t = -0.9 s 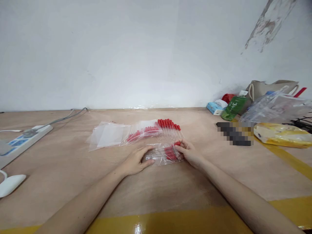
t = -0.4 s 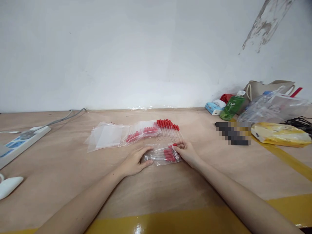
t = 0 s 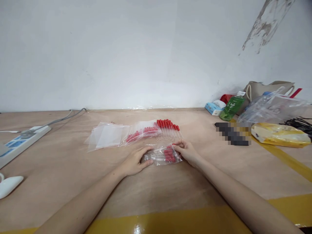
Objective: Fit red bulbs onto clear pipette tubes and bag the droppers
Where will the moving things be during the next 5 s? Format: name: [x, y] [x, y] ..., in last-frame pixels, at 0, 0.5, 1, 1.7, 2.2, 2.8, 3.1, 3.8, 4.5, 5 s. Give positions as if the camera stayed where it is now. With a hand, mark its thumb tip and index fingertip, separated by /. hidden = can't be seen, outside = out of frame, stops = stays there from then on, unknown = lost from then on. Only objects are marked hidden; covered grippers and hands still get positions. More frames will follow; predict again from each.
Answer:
clear zip bag filled with red droppers: [162, 155] [163, 153] [164, 154] [170, 147] [144, 130] [140, 131] stops
clear zip bag: hidden hidden hidden hidden [109, 134] [107, 132] [110, 127] [160, 155] [156, 163] [150, 157]
clear dropper with red bulb: hidden hidden hidden hidden [179, 132] [179, 132] [179, 132] [185, 136] [189, 138] [179, 145]
left hand: [153, 161]/[155, 148] [153, 161]/[157, 151] [150, 157]/[157, 152] [138, 142]/[139, 142] [120, 139]/[115, 137] [109, 135]/[111, 134] [113, 132]/[116, 127] [145, 168]/[152, 156] [156, 170]/[163, 159] [157, 168]/[160, 153]
right hand: [172, 146]/[175, 145] [174, 144]/[173, 144] [172, 151]/[181, 155] [181, 143]/[181, 145] [154, 126]/[157, 128] [138, 135]/[136, 138] [142, 139]/[143, 143] unknown

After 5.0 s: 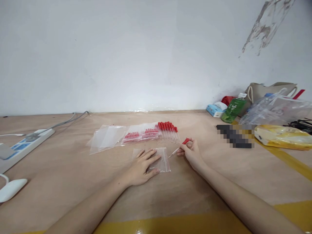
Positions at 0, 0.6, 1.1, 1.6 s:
clear zip bag: [152, 160] [152, 158] [153, 158] [161, 157]
clear dropper with red bulb: [180, 148] [174, 149] [165, 157] [162, 158]
left hand: [158, 171]/[161, 156] [160, 167]/[161, 153] [157, 163]/[158, 149] [153, 166]/[157, 157]
right hand: [179, 144]/[188, 140] [176, 146]/[180, 146] [167, 158]/[170, 155] [175, 151]/[174, 154]

